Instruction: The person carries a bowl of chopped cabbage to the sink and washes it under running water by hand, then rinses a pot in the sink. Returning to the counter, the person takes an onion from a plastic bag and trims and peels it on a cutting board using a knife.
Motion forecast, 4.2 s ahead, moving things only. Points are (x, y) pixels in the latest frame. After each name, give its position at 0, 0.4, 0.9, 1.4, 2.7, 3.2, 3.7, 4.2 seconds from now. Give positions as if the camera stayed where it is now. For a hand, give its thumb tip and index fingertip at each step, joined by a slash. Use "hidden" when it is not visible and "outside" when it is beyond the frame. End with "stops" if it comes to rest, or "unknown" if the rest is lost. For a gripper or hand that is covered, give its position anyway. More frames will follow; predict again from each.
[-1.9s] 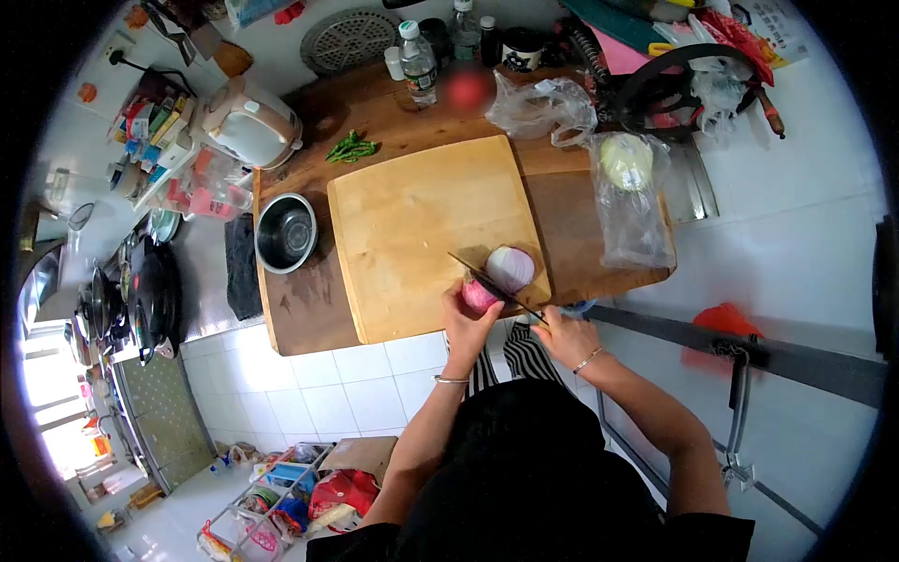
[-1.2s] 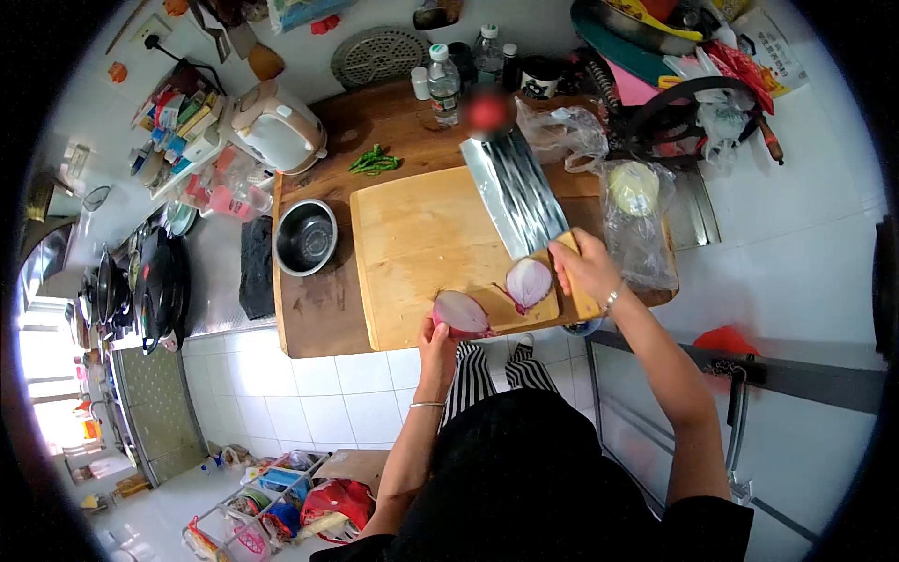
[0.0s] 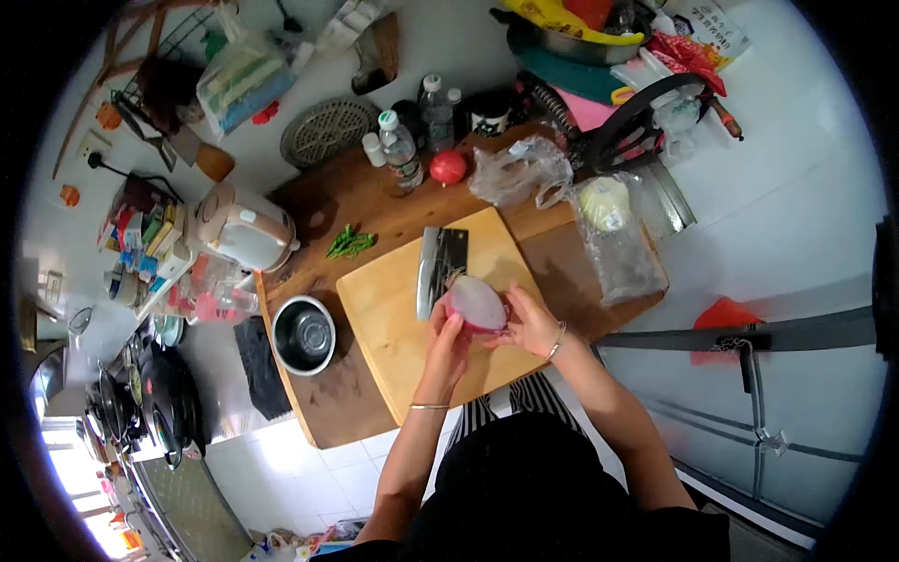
red onion half: (476, 303) (544, 192) (524, 170) (518, 154) (549, 167) stops
clear plastic bag with label: (521, 171) (521, 171) (531, 154) (520, 170) (545, 194) (535, 192) (532, 182) (531, 182)
left hand: (456, 315)/(458, 290) (527, 206)/(512, 191) (504, 139)/(503, 138) (549, 193)/(557, 198) (577, 222)/(578, 222) (563, 206)/(565, 211) (558, 201)/(559, 195) (551, 212)/(547, 201)
right hand: (509, 284)/(487, 298) (554, 197)/(532, 196) (526, 171)/(523, 169) (519, 162)/(505, 164) (578, 227)/(579, 216) (568, 213)/(562, 206) (581, 193)/(583, 192) (578, 194)/(578, 187)

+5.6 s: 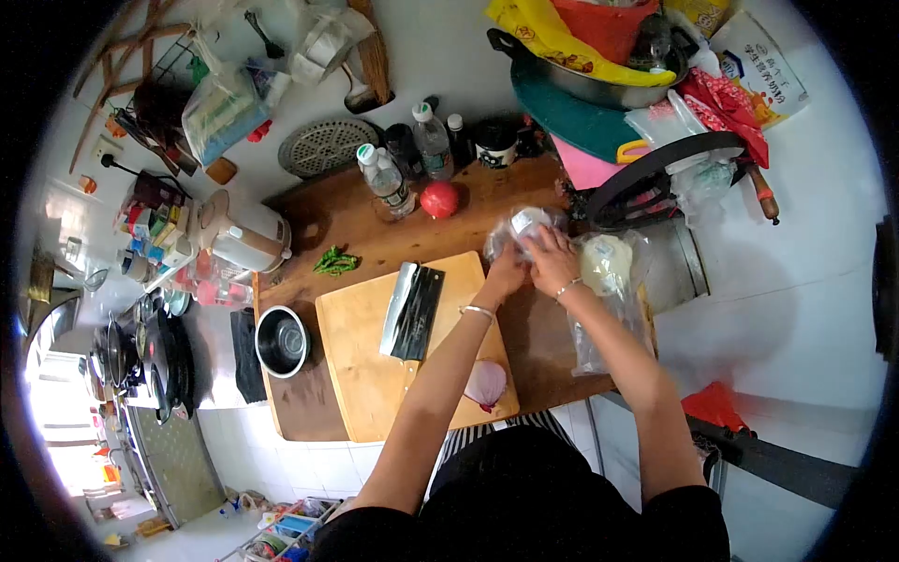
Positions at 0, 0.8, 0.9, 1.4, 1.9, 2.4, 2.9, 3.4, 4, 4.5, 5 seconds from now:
cleaver with wooden handle: (413, 320) (413, 320) (413, 320) (413, 320) (422, 324) (476, 383) (465, 411) (460, 409) (463, 390) (453, 328) (453, 329)
red onion half: (486, 382) (481, 383) (480, 382) (389, 406) (380, 434) (437, 418) (438, 412) (439, 410) (435, 413) (430, 415) (444, 421)
left hand: (523, 268)/(523, 243) (464, 397)/(456, 378) (472, 399)/(466, 380) (383, 409)/(380, 392) (375, 435)/(373, 421) (431, 417)/(427, 405) (432, 410)/(428, 400) (432, 408)/(429, 400) (426, 411)/(425, 400) (420, 414)/(420, 401) (435, 421)/(434, 406)
right hand: (538, 265)/(527, 237) (503, 368)/(505, 354) (498, 371)/(497, 361) (427, 384)/(427, 373) (423, 383)/(428, 372) (492, 455)/(502, 435) (494, 464)/(505, 448) (487, 459)/(504, 446) (486, 445)/(498, 427) (485, 375)/(477, 354) (460, 417)/(460, 409)

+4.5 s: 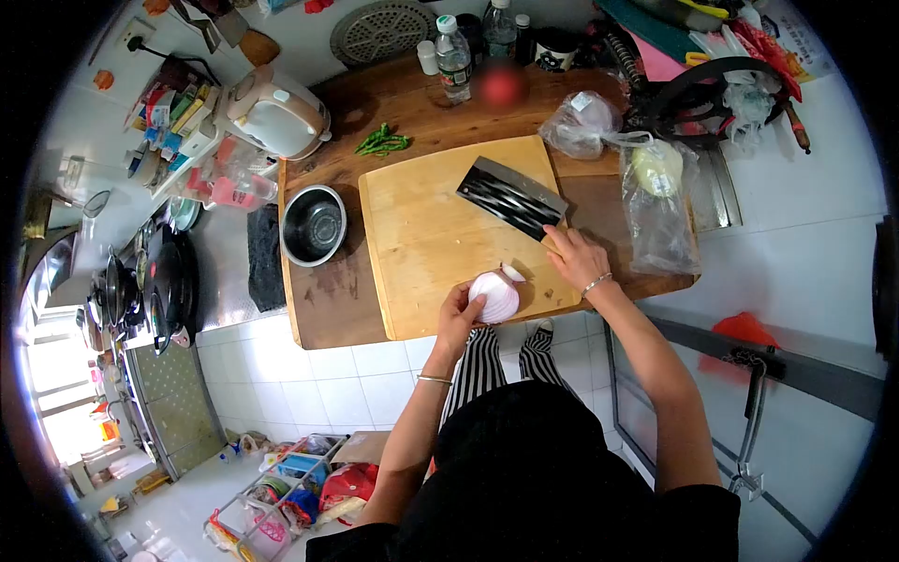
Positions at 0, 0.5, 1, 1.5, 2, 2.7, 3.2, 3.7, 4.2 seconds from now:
red onion half: (493, 296) (513, 299) (530, 302) (530, 303) (532, 291) (523, 285) stops
left hand: (481, 296)/(479, 283) (502, 300)/(498, 285) (505, 286)/(508, 288) (503, 282)/(508, 285) (518, 305)/(504, 306) (498, 302)/(500, 302) (487, 304)/(491, 305) stops
right hand: (553, 254)/(548, 228) (533, 293)/(528, 289) (528, 301)/(527, 282) (528, 300)/(526, 281) (532, 287)/(529, 271) (527, 278)/(521, 258) (517, 281)/(512, 265) (516, 283)/(514, 264) (526, 280)/(510, 273)

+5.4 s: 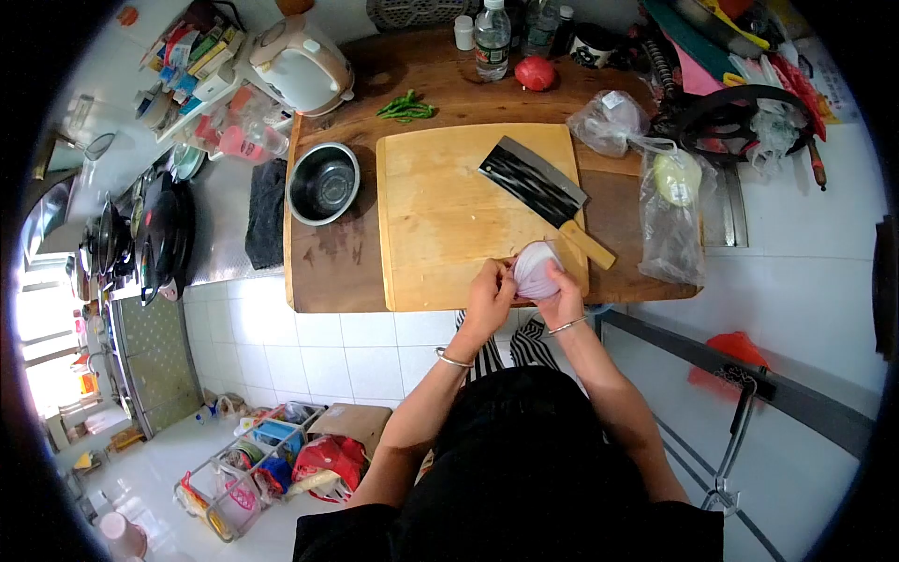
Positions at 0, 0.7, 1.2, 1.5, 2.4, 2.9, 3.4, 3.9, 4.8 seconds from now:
red onion half: (537, 270) (535, 273) (532, 273) (531, 271) (541, 271) (531, 272) (528, 263) (524, 266) (517, 257)
left hand: (509, 273)/(505, 280) (510, 271)/(517, 256) (503, 267)/(512, 265) (499, 268)/(510, 267) (512, 278)/(519, 270) (532, 300)/(522, 233) (540, 292)/(512, 231) (534, 297)/(512, 240) (518, 278)/(513, 240)
right hand: (554, 262)/(535, 252) (546, 266)/(540, 251) (549, 262)/(535, 255) (555, 260)/(536, 248) (565, 256)/(543, 243) (541, 252)/(532, 247) (536, 281)/(538, 253) (540, 283)/(534, 261) (548, 272)/(537, 249)

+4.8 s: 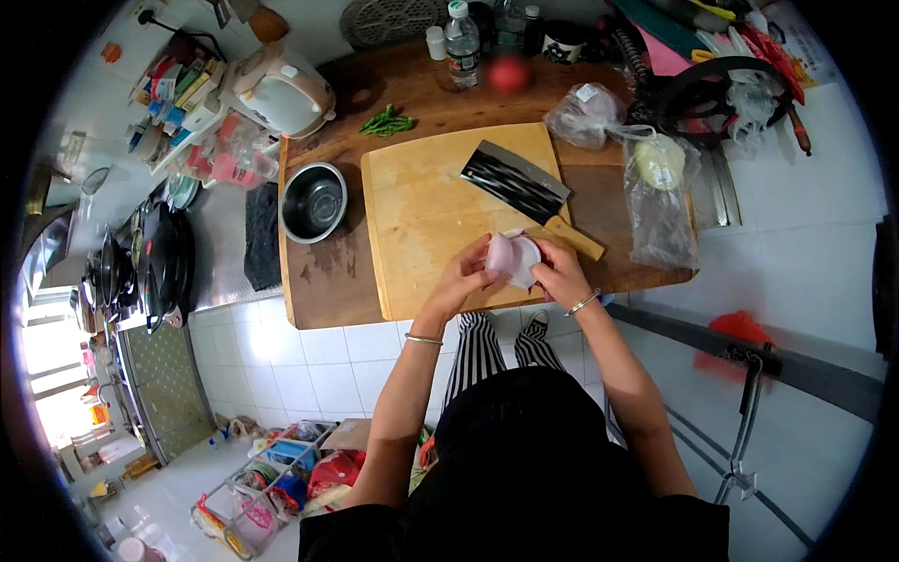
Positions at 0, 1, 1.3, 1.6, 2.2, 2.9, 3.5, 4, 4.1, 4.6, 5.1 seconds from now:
cleaver with wooden handle: (524, 188) (524, 188) (524, 188) (523, 184) (545, 181) (487, 257) (492, 250) (526, 215) (546, 220) (601, 277) (583, 300)
red onion half: (501, 256) (492, 279) (481, 292) (453, 278) (470, 279) (467, 278) (469, 279) (420, 250) stops
red onion peels: (527, 261) (523, 269) (509, 247) (491, 234) (491, 234) (491, 234) (491, 234) (491, 234) (491, 234) (491, 234) (556, 282)
left hand: (503, 277)/(497, 240) (484, 305)/(497, 259) (475, 316)/(484, 266) (467, 280)/(450, 264) (471, 283)/(448, 276) (467, 279)/(449, 277) (467, 282)/(450, 275) (418, 251)/(403, 243) (412, 253)/(392, 244) (498, 259)/(493, 238) (542, 264)/(536, 242)
right hand: (533, 268)/(521, 246) (535, 261)/(528, 244) (524, 235)/(525, 220) (571, 232)/(573, 223) (586, 231)/(591, 208) (517, 303)/(533, 291) (515, 294)/(530, 286) (543, 269)/(548, 270) (550, 271)/(554, 276) (596, 323)/(599, 329) (585, 340)/(591, 348)

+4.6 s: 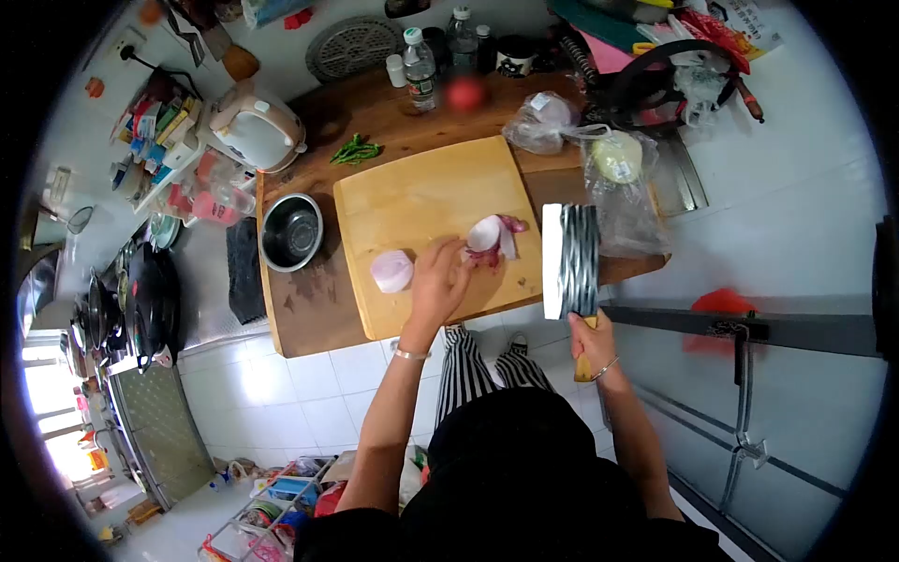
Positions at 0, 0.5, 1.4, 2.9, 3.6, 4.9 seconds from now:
cleaver with wooden handle: (572, 273) (563, 301) (488, 291) (612, 322) (622, 318) (666, 341)
red onion peels: (490, 239) (501, 263) (480, 248) (603, 288) (585, 291) (585, 291)
left hand: (468, 264)/(460, 244) (512, 266)/(505, 248) (488, 271)/(476, 237) (605, 299)/(598, 285) (576, 307)/(573, 303) (616, 312)/(599, 289)
right hand: (572, 316)/(576, 322) (566, 336)/(573, 343) (482, 323)/(487, 326) (604, 343)/(609, 346) (615, 337)/(619, 342) (650, 378)/(654, 372)

